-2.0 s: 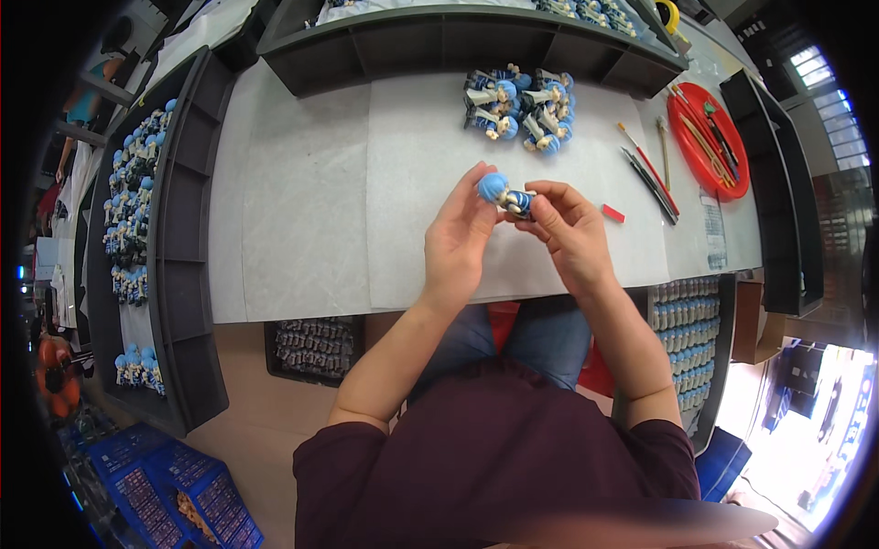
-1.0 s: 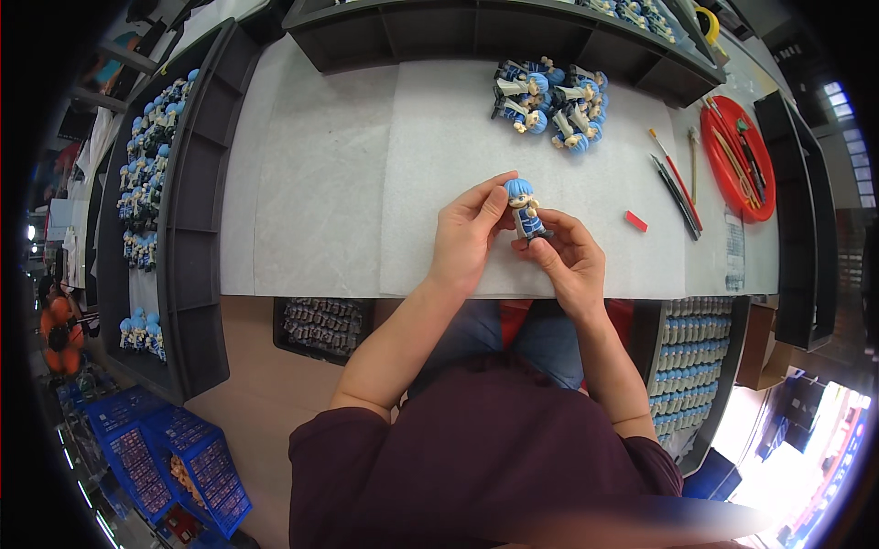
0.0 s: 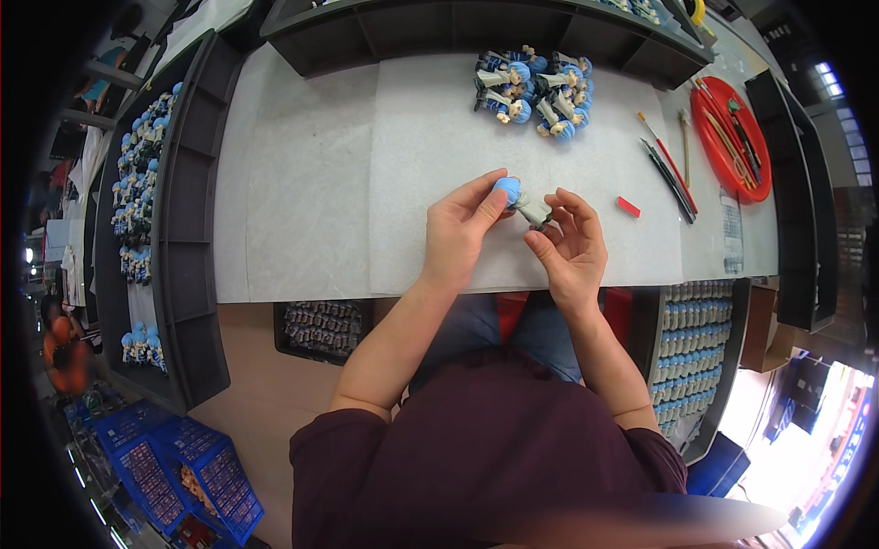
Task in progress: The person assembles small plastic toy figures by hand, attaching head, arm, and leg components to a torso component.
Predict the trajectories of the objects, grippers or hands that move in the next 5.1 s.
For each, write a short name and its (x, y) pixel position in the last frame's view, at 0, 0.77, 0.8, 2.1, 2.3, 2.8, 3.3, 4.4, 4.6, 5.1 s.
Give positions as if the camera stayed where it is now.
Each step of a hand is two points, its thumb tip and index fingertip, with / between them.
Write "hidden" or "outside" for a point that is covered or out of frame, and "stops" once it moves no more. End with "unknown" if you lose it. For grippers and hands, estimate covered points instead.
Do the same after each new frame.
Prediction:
blue-haired toy figure: (523, 203) (530, 215) (531, 217) (538, 223) (538, 225) stops
small red sanding block: (628, 207) (628, 207) (628, 207) (578, 227) (570, 229) (566, 233) (567, 235) (601, 219) (588, 221) (557, 227)
left hand: (503, 192)/(506, 171) (522, 219)/(519, 190) (523, 223)/(520, 194) (529, 240)/(531, 205) (536, 243)/(532, 211) (540, 242)/(532, 213) (543, 244)/(536, 214) (538, 248)/(536, 217) (532, 243)/(538, 210) (535, 237)/(539, 203)
right hand: (526, 239)/(555, 193) (606, 224)/(628, 194) (620, 220)/(640, 193) (568, 224)/(575, 199) (555, 220)/(571, 202) (557, 221)/(579, 213) (558, 223)/(582, 221) (593, 213)/(619, 217) (584, 216)/(616, 216) (556, 229)/(575, 219)

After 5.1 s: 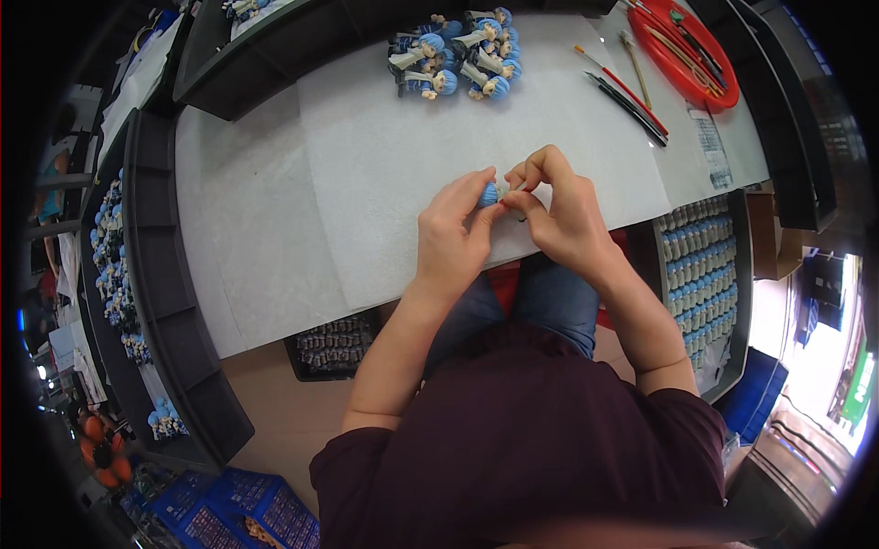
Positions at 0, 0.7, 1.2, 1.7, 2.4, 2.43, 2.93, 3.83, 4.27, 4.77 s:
small red sanding block: (515, 189) (521, 174) (522, 169) (528, 162) (519, 165) (519, 165) (519, 179) (516, 171) (510, 180) (543, 134)
left hand: (497, 206)/(491, 170) (499, 205)/(495, 170) (496, 202)/(495, 170) (495, 204)/(493, 172) (492, 200)/(489, 164) (492, 200)/(489, 163) (485, 194)/(496, 166) (475, 204)/(493, 173) (475, 205)/(494, 174) (478, 199)/(487, 170)
right hand: (516, 191)/(533, 176) (522, 175)/(537, 164) (520, 179)/(536, 167) (530, 162)/(547, 152) (523, 169)/(543, 158) (523, 168)/(543, 157) (524, 187)/(541, 177) (523, 176)/(543, 167) (519, 180)/(536, 171) (557, 135)/(567, 119)

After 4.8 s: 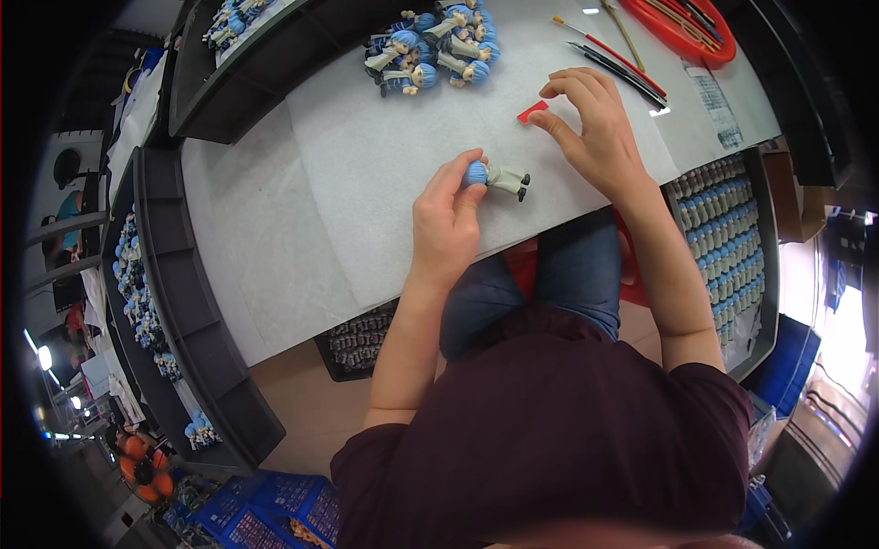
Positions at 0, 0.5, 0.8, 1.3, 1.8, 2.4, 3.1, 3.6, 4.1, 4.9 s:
blue-haired toy figure: (496, 177) (487, 174) (491, 177) (764, 314) (724, 328) hidden hidden hidden hidden hidden
blue-haired toy figure: (472, 51) (472, 51) hidden hidden hidden hidden (460, 40) (466, 148) (467, 170) (464, 174)
left hand: (473, 186)/(478, 155) (462, 166)/(477, 156) (441, 175)/(454, 166) (425, 160)/(432, 153) (428, 164)/(433, 156) (474, 180)/(478, 174) (505, 187)/(503, 179) (495, 187)/(454, 143) (451, 179)/(449, 151) (429, 169)/(434, 149)
right hand: (544, 111)/(551, 92) (523, 200)/(509, 167) (532, 192)/(524, 169) (756, 312)/(765, 314) (723, 326)/(728, 325) (760, 288)/(770, 281) (468, 54)/(461, 32) (497, 126)/(486, 109) (503, 192)/(496, 156) (490, 201)/(492, 164)

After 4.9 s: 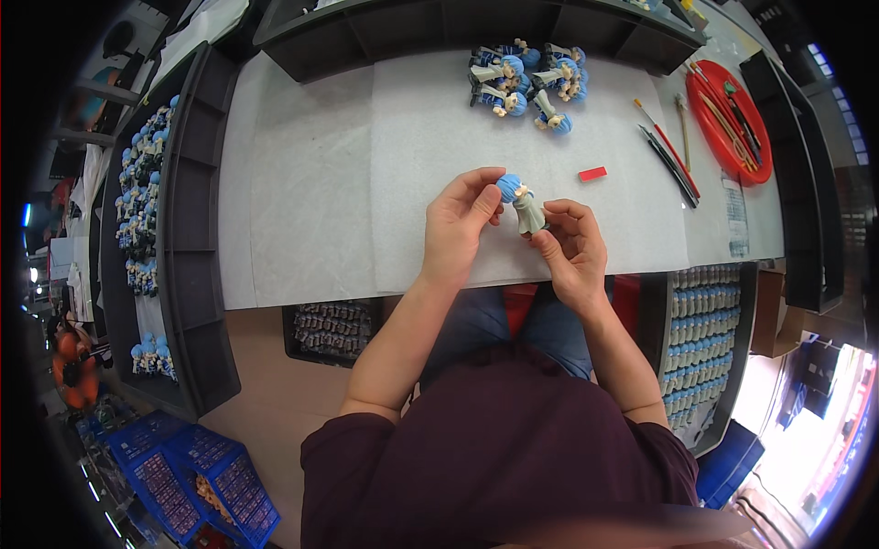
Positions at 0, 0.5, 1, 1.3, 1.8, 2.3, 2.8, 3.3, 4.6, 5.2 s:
small red sanding block: (592, 173) (592, 173) (604, 181) (604, 200) (579, 221) (561, 220) (562, 217) (564, 215) (559, 215) (617, 195)
blue-haired toy figure: (523, 205) (520, 203) (531, 214) (530, 219) (530, 223) (525, 222) (525, 221) (525, 218) (521, 219) (529, 216)
left hand: (495, 188)/(502, 172) (510, 196)/(509, 166) (532, 224)/(520, 200) (530, 227)/(517, 203) (533, 231)/(520, 208) (531, 228)/(517, 206) stops
right hand: (532, 236)/(545, 205) (531, 238)/(551, 200) (603, 181)/(603, 160) (610, 194)/(604, 181) (567, 220)/(569, 205) (561, 215)/(568, 206) (563, 214)/(568, 205) (566, 218)/(570, 213) (562, 212)/(572, 213) (606, 186)/(623, 185)

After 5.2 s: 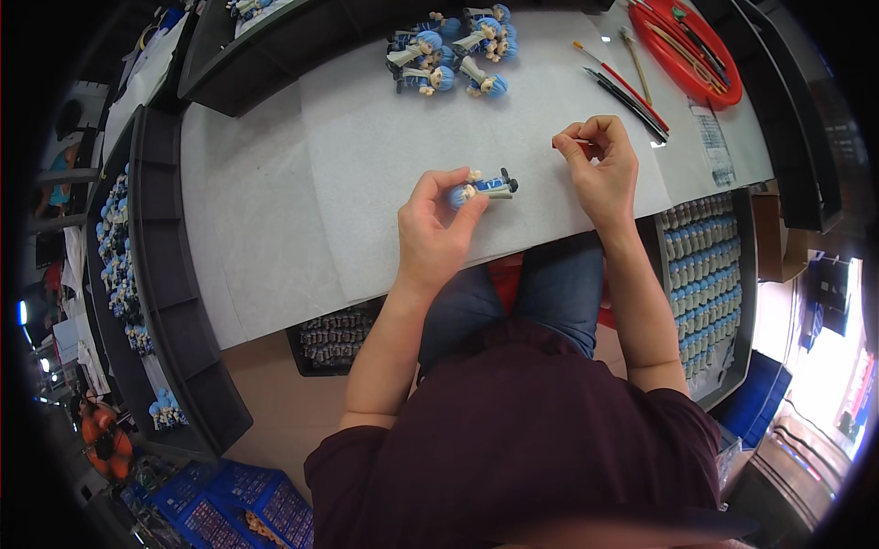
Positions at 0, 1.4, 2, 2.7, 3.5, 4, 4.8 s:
small red sanding block: (574, 145) (564, 158) (525, 190) (571, 130) stops
left hand: (481, 199)/(468, 177) (484, 204)/(477, 163) (485, 204)/(479, 164) (457, 182)/(456, 156) (460, 180)/(464, 158) (457, 178)/(465, 158) (449, 175)/(458, 158)
right hand: (560, 138)/(578, 134) (547, 154)/(567, 156) (515, 184)/(534, 182) (519, 180)/(518, 148) (501, 211)/(496, 165) (500, 219)/(501, 168) (505, 218)/(506, 167)

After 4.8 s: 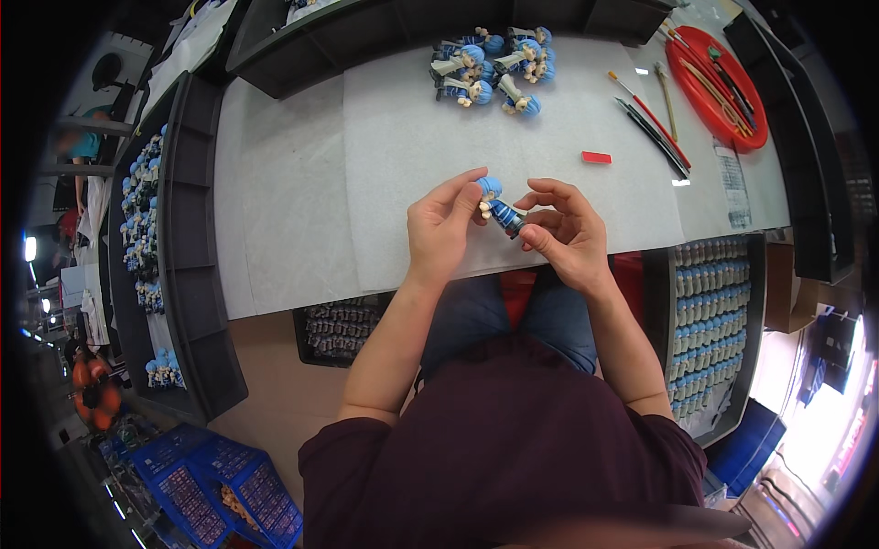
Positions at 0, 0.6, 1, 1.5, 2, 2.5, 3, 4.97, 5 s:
small red sanding block: (596, 156) (596, 156) (596, 156) (596, 156) (596, 156) (596, 156) (564, 200) (545, 191) (541, 195)
blue-haired toy figure: (500, 207) (502, 201) (502, 201) (502, 197) (502, 199) (515, 205) stops
left hand: (475, 184)/(486, 170) (477, 188)/(487, 167) (480, 187)/(489, 170) (482, 202)/(485, 164) (484, 209)/(488, 165) (525, 234)/(510, 201) (523, 240)/(517, 208) (535, 238)/(521, 196) (535, 239)/(518, 190)
right hand: (522, 232)/(529, 184) (527, 220)/(533, 180) (531, 213)/(533, 182) (524, 220)/(531, 182) (522, 224)/(534, 181) (599, 169)/(600, 140) (566, 203)/(566, 188) (541, 191)/(559, 188) (539, 194)/(556, 191)

